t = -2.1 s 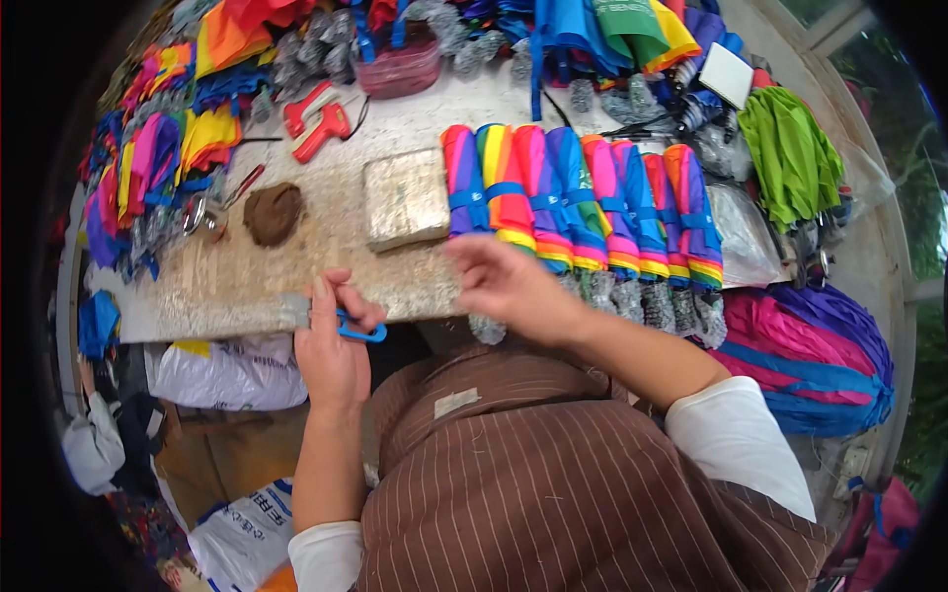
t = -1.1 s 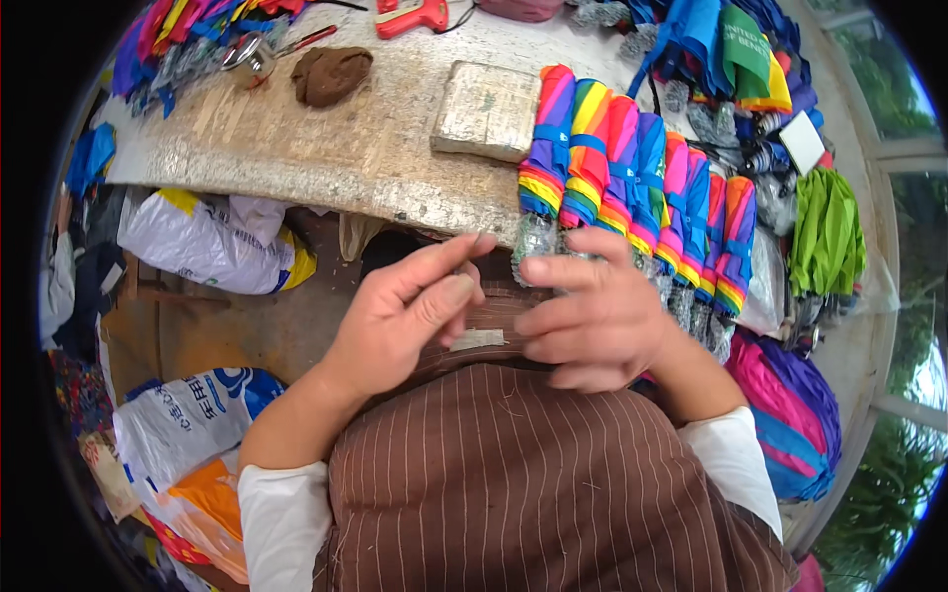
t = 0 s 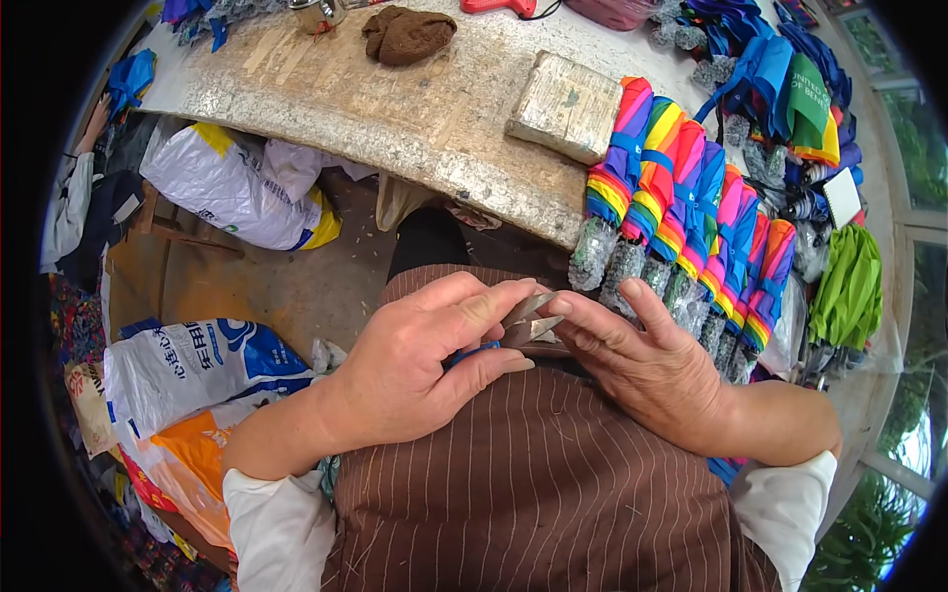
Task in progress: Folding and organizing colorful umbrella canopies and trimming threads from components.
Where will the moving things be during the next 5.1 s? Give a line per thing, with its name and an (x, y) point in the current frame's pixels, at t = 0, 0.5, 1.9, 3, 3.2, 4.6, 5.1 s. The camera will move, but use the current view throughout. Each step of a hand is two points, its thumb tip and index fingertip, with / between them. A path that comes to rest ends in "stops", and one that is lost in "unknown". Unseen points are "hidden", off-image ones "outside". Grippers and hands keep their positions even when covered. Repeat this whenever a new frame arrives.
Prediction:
blue-handled thread snips: (499, 334) (504, 337) (498, 337) (463, 302) (479, 333) (484, 334) (487, 333)
left hand: (511, 366)/(534, 282) (522, 373)/(539, 286) (518, 373)/(532, 290) (496, 328)/(511, 255) (499, 369)/(526, 292) (535, 370)/(538, 354) (528, 353)/(531, 357)
right hand: (599, 368)/(553, 312) (601, 373)/(559, 318) (591, 378)/(555, 327) (571, 379)/(541, 361) (572, 383)/(544, 367) (581, 384)/(558, 373) (575, 380)/(553, 373)

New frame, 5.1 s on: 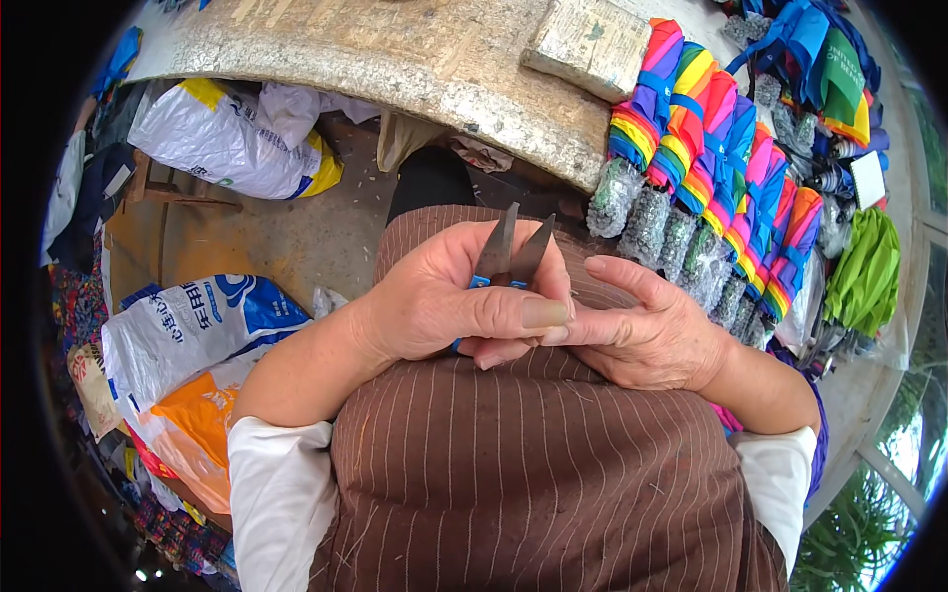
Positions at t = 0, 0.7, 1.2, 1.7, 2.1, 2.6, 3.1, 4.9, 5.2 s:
blue-handled thread snips: (498, 283) (488, 267) (480, 297) (495, 287) (495, 287) (494, 291) (495, 288) (475, 249) (466, 252)
left hand: (548, 310)/(550, 313) (492, 286)/(517, 196) (494, 326)/(523, 233) (514, 321)/(541, 220) (511, 320)/(538, 221) (507, 319)/(529, 226) (509, 311)/(528, 228) (485, 272)/(505, 213) (515, 242)/(521, 218)
right hand: (592, 338)/(568, 328) (591, 317)/(556, 254) (584, 329)/(545, 263) (579, 318)/(551, 253) unknown

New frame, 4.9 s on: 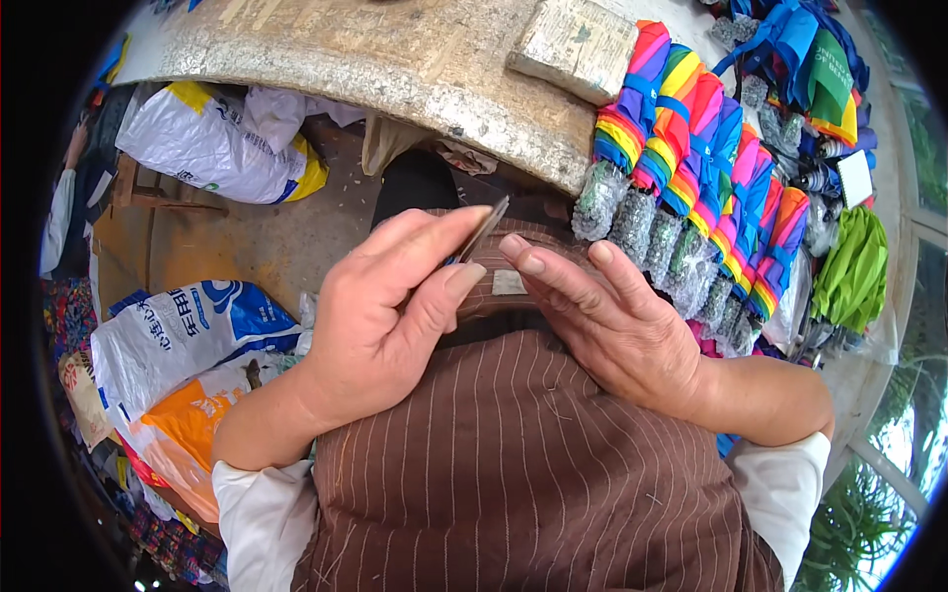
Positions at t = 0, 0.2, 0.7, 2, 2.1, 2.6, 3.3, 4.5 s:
blue-handled thread snips: (461, 258) (451, 261) (468, 272) (475, 281) (477, 277) (462, 276) (463, 283) (460, 290)
left hand: (471, 282)/(490, 221) (500, 251)/(507, 225) (534, 271)/(537, 279) (517, 274)/(546, 298) (514, 274)/(540, 293) (489, 264)/(502, 285) (494, 265)/(521, 276) (473, 311)/(498, 240)
right hand: (569, 326)/(534, 268) (565, 337)/(534, 276) (562, 337)/(532, 293) (559, 336)/(531, 308) (560, 336)/(529, 315) (544, 328)/(536, 312) (556, 339)/(541, 320) unknown

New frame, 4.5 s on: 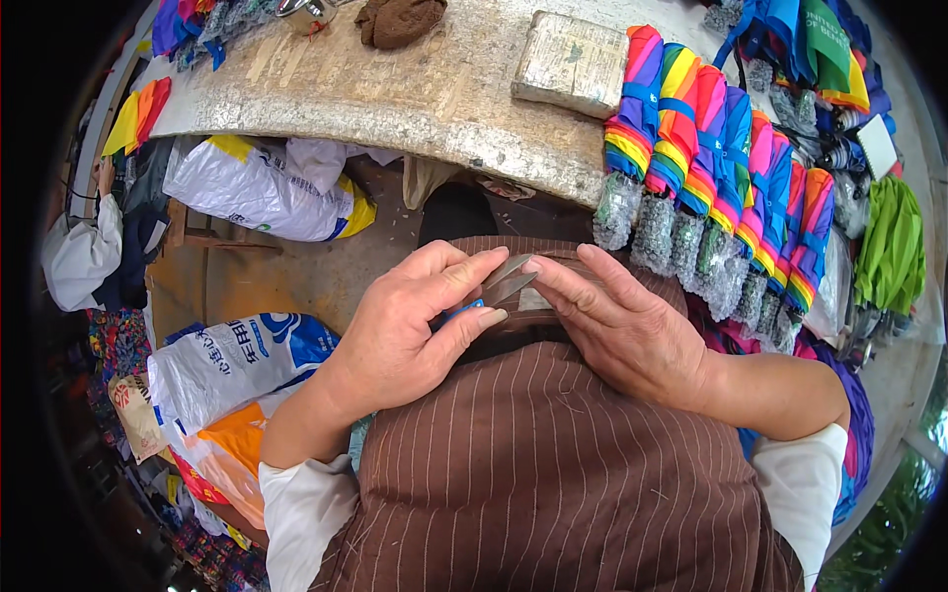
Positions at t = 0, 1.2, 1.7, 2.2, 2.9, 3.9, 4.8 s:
blue-handled thread snips: (476, 300) (471, 321) (471, 274) (479, 275) (500, 255) (560, 190) (492, 248)
left hand: (489, 318)/(504, 254) (482, 332)/(503, 291) (515, 266)/(514, 272) (516, 263)/(521, 285) (513, 253)/(523, 255) (595, 184)/(589, 215) (506, 262)/(520, 203)

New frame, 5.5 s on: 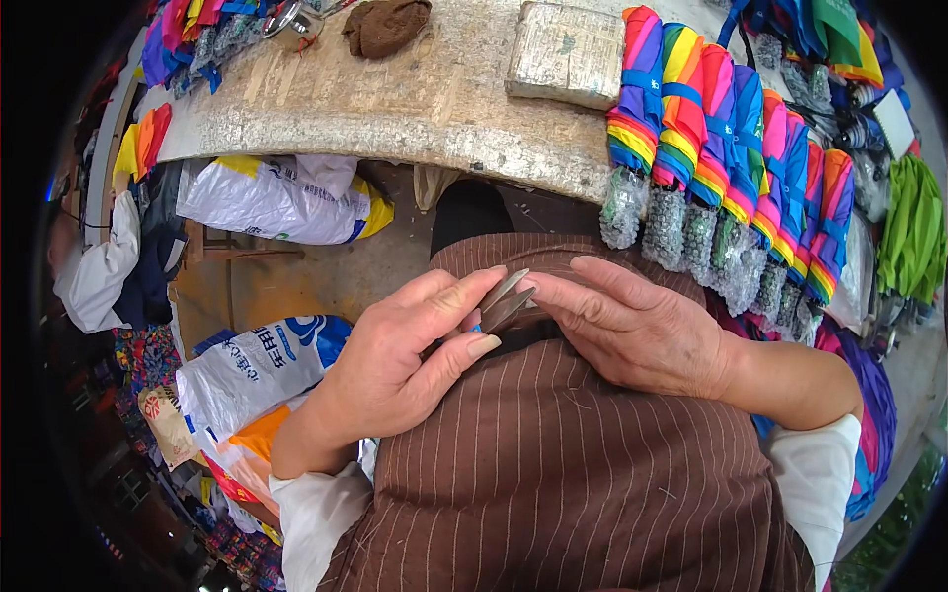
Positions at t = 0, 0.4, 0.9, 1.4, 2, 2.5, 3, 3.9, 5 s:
blue-handled thread snips: (480, 320) (482, 325) (477, 327) (437, 285) (475, 300) (464, 307) (464, 314) (463, 312) (457, 338)
left hand: (486, 344)/(502, 270) (488, 349)/(505, 278) (484, 350)/(497, 292) (454, 314)/(463, 259) (518, 305)/(521, 313) (509, 329)/(517, 323) (514, 334)/(512, 327) (511, 316)/(512, 315) (468, 381)/(486, 304)
right hand: (593, 341)/(562, 305) (595, 343)/(561, 308) (595, 344)/(563, 314) (600, 339)/(559, 306) (595, 338)/(550, 327) (591, 340)/(554, 328) (589, 336)/(536, 328) (587, 344)/(541, 326) (585, 345)/(545, 313)

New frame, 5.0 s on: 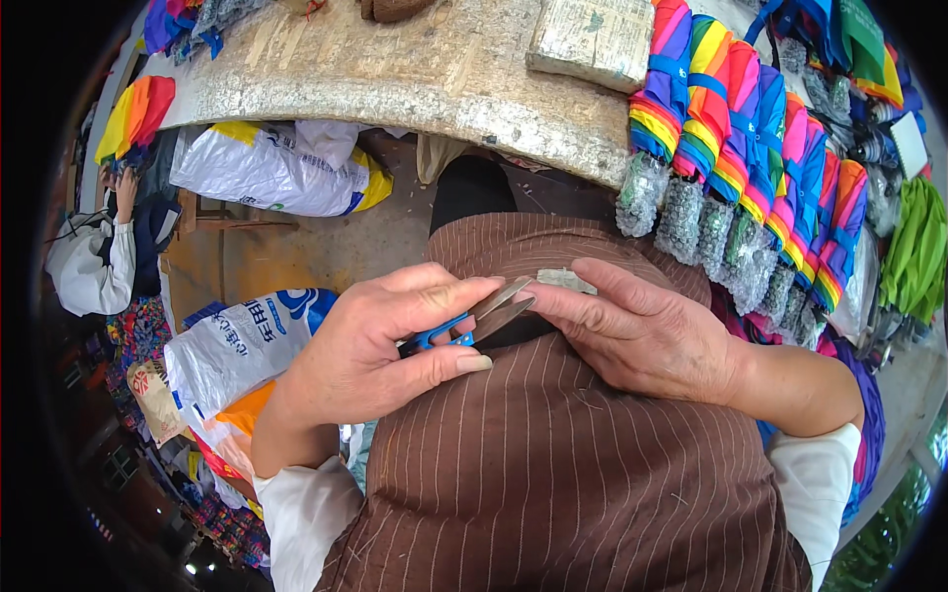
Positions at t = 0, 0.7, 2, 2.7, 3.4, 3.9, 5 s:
blue-handled thread snips: (467, 324) (474, 326) (484, 316) (467, 297) (496, 267) (596, 279) (611, 273)
left hand: (476, 371)/(502, 288) (488, 364)/(508, 290) (503, 348)/(512, 270) (482, 332)/(492, 264) (509, 284)/(523, 228) (600, 303)/(639, 219) (589, 296)/(643, 224)
right hand: (598, 336)/(559, 300) (600, 337)/(567, 305) (598, 336)/(569, 306) (598, 323)/(564, 292) (725, 157)/(700, 109) (711, 270)/(691, 178) (702, 261)/(678, 187)

